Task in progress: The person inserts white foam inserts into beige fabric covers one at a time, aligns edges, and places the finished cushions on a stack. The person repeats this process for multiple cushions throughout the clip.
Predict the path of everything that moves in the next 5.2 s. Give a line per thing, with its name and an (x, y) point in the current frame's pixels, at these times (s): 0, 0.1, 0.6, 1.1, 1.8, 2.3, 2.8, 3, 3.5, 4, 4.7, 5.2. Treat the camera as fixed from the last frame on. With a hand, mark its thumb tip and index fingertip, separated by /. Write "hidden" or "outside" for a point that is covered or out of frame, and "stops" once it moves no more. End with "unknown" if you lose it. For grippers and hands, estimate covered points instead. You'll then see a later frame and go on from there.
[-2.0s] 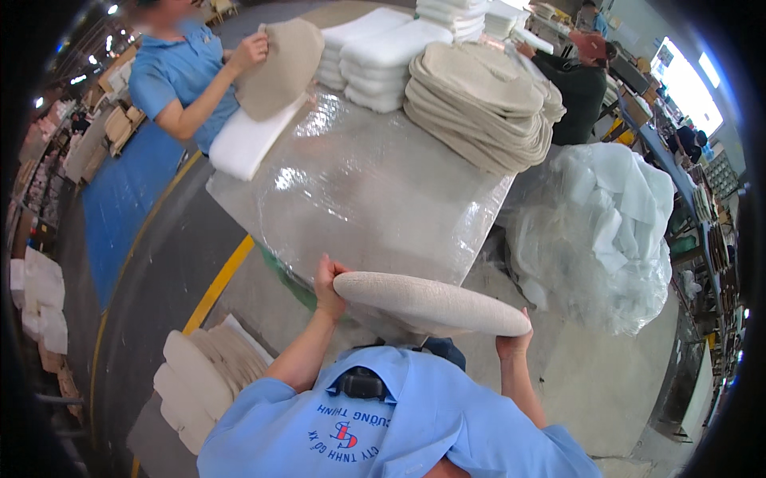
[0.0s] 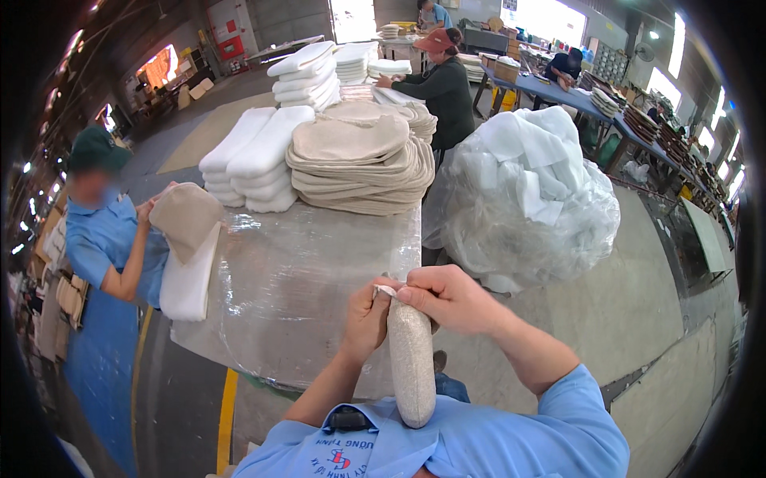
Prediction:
beige fabric-covered foam cushion: (410, 356) (409, 354) (406, 350) (356, 344) (378, 312) (368, 317) (388, 310) (388, 311) (389, 308) (391, 291) (390, 280) (384, 262)
left hand: (388, 284)/(403, 291) (384, 281)/(399, 292) (393, 262)/(399, 285) (325, 333)/(306, 293) (386, 393)/(375, 355) (359, 258)/(352, 248) (362, 253)/(357, 243) (357, 249)/(357, 242) (363, 244)/(367, 247) (364, 246)/(369, 246) (370, 244)/(385, 255) (383, 211)/(392, 231)
right hand: (401, 296)/(422, 307) (401, 291)/(420, 303) (407, 282)/(413, 302) (428, 247)/(416, 255) (390, 218)/(364, 223) (354, 240)/(352, 235) (373, 239)/(364, 234) (367, 238)/(363, 233) (378, 241)/(378, 241) (384, 242)/(379, 238) (395, 250)/(391, 251) (387, 248)/(385, 249)

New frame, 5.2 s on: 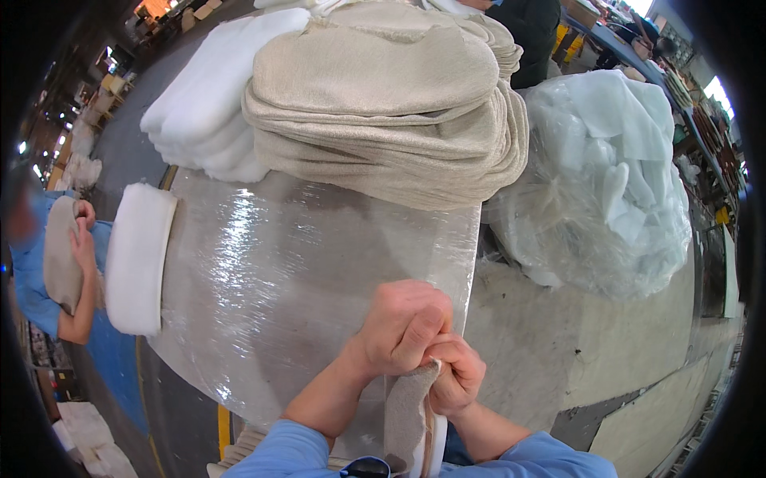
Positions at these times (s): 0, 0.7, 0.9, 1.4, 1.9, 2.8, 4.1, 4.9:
beige fabric-covered foam cushion: (414, 412) (407, 386) (409, 383) (408, 375) (410, 380) (413, 386) (418, 426) (413, 365)
left hand: (430, 303)/(440, 316) (394, 344)/(383, 307) (388, 337)/(386, 310) (392, 336)/(397, 318) (396, 336)/(406, 320) (409, 339)/(417, 336) (420, 360)/(429, 351) (396, 229)/(395, 209)
right hand: (424, 357)/(419, 358) (406, 323)/(407, 307) (404, 317)/(409, 309) (410, 330)/(418, 326) (410, 338)/(419, 335) (434, 257)/(402, 268) (443, 321)/(416, 311) (415, 203)/(393, 194)

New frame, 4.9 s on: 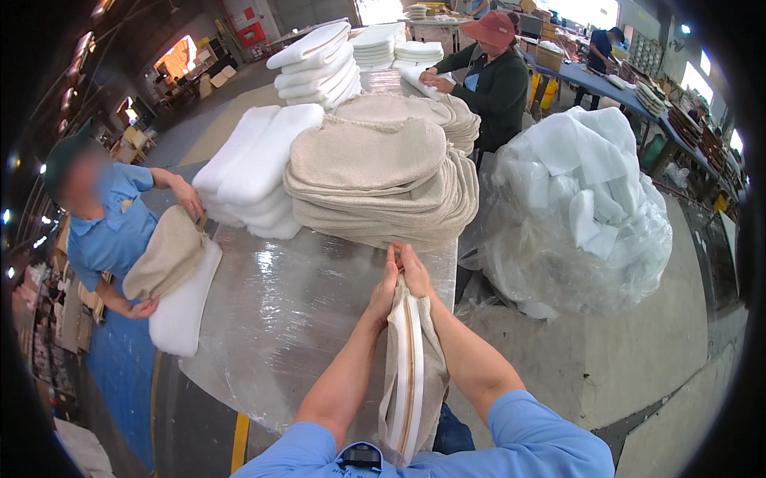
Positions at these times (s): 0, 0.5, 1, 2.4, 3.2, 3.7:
beige fabric-covered foam cushion: (410, 364) (404, 365) (406, 358) (406, 353) (390, 390) (311, 458)
left hand: (389, 260)/(391, 251) (368, 277)/(377, 266) (393, 300)/(389, 278) (389, 315)/(391, 295) (362, 421)/(354, 345) outside/(265, 463)
right hand: (403, 245)/(390, 242) (397, 271)/(395, 253) (400, 294)/(396, 281) (409, 288)/(396, 279) (416, 342)/(406, 291) (361, 399)/(354, 389)

